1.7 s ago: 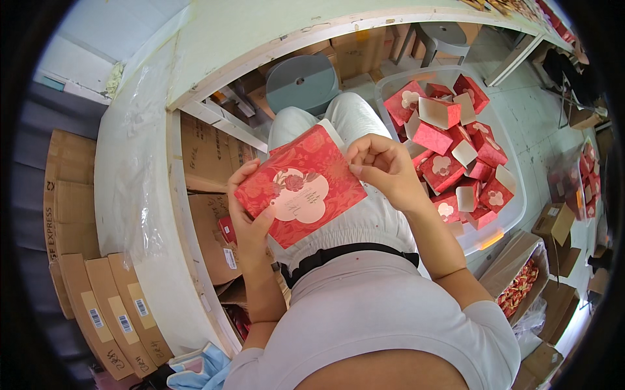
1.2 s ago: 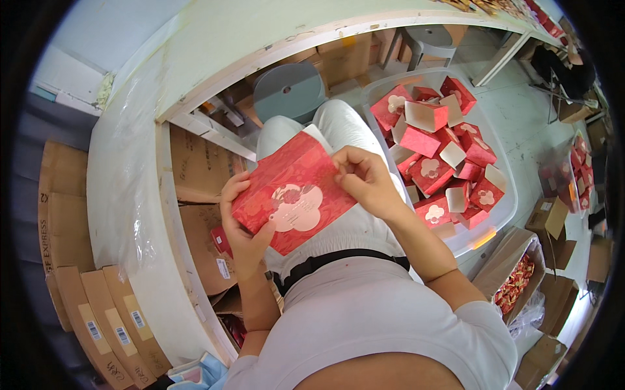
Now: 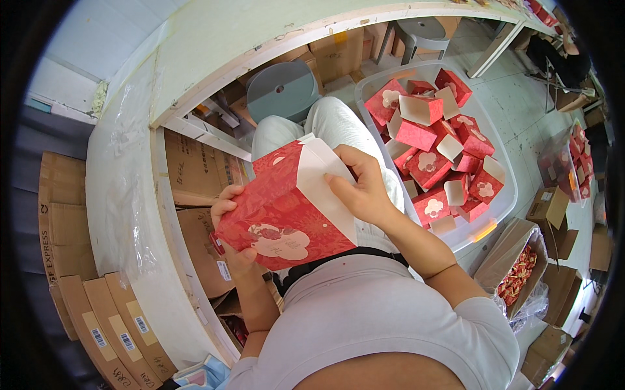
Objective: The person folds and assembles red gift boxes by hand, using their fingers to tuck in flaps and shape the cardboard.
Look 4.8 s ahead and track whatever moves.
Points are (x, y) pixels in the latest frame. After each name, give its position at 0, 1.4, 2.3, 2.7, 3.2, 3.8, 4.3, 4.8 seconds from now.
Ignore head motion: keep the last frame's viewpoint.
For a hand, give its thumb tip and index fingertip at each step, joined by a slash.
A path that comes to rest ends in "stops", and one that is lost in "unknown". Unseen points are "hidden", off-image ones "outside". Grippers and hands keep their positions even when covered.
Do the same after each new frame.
red floral gift box: (285, 207) (287, 198) (282, 202) (326, 125) (441, 180) stops
red floral gift box: hidden hidden hidden (297, 184) (297, 184) (291, 180) (280, 180) (291, 191)
left hand: (257, 253)/(229, 201) (257, 237)/(238, 185) (255, 237)/(234, 188) (244, 187)/(245, 165) (282, 184)/(255, 162) (284, 189)/(254, 166) (260, 173)/(240, 156) (309, 226)/(274, 171)
right hand: (331, 177)/(326, 171) (338, 165)/(333, 156) (343, 168)/(350, 171) (368, 127)/(364, 121) (413, 136)/(410, 135) (328, 179)/(329, 158) (336, 165)/(331, 135) (329, 179)/(324, 158)

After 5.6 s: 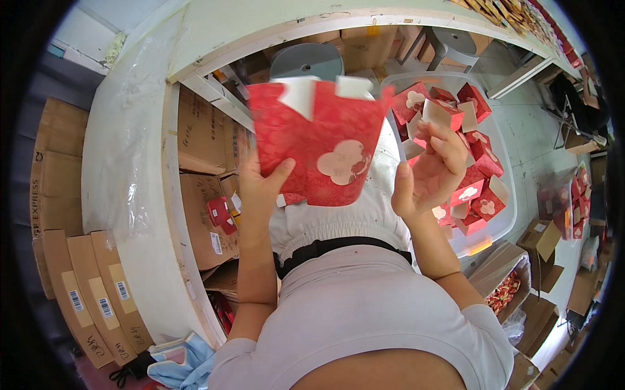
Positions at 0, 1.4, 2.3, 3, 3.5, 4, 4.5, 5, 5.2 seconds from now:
red floral gift box: (317, 143) (321, 174) (325, 188) (319, 189) (362, 208) (361, 199) (298, 178) (309, 167) (311, 167)
left hand: (292, 159)/(282, 139) (300, 170)/(278, 140) (293, 161)/(305, 160) (329, 222)/(304, 172) (334, 237)/(321, 196) (322, 245)/(304, 163) (272, 188)/(246, 132) (282, 188)/(248, 135) (285, 192)/(251, 138)
right hand: (395, 156)/(429, 132) (356, 162)/(358, 136) (355, 163)/(354, 157) (412, 149)/(391, 137) (427, 183)/(391, 169) (405, 233)/(384, 210) (367, 208)/(346, 186) (366, 170)/(366, 162) (369, 170)/(369, 165)

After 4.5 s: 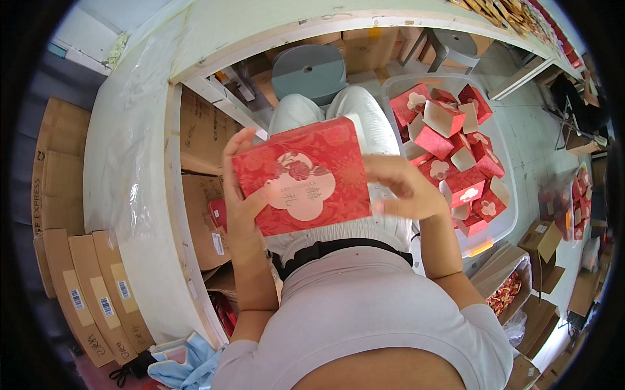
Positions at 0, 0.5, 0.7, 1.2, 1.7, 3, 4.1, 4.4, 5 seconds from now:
red floral gift box: (302, 177) (311, 167) (313, 167) (318, 170) (317, 177) (317, 176) (329, 172) (355, 166) (427, 162)
left hand: (275, 188)/(249, 132) (285, 188)/(251, 135) (288, 192)/(254, 138) (284, 192)/(256, 140) (263, 206)/(243, 144) (272, 205)/(251, 144) (265, 194)/(256, 143) (257, 187)/(257, 143) (277, 161)/(260, 148)
right hand: (369, 209)/(348, 186) (368, 171)/(368, 163) (371, 171)/(371, 166) (375, 175)/(387, 182) (362, 168)/(364, 151) (379, 160)/(383, 158) (367, 171)/(370, 160) (344, 150)/(343, 144) (437, 179)/(435, 183)

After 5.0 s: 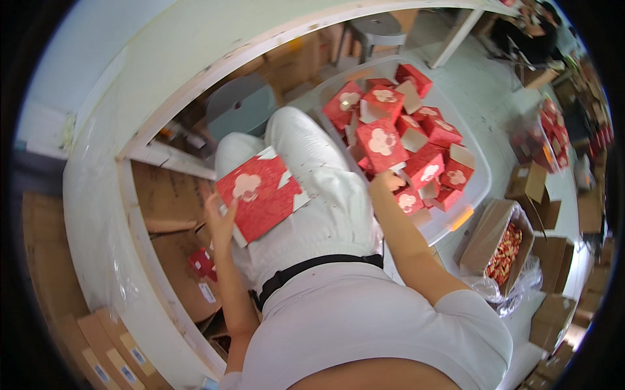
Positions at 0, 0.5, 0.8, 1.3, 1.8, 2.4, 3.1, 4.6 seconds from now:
red floral gift box: (260, 194) (260, 194) (260, 194) (263, 199) (245, 207) (261, 215) (261, 200) (261, 208)
left hand: (233, 201)/(215, 193) (245, 197)/(220, 189) (228, 205)/(231, 198) (231, 208)/(239, 205) (210, 205)/(200, 195) (280, 259)/(243, 194) (237, 215)/(226, 199) (246, 212)/(218, 180)
right hand: (397, 168)/(397, 172) (388, 131)/(392, 124) (298, 181)/(301, 171) (297, 185)/(303, 177) (293, 203)/(283, 197) (281, 216)/(278, 209) (310, 169)/(327, 121) (288, 183)/(294, 165)

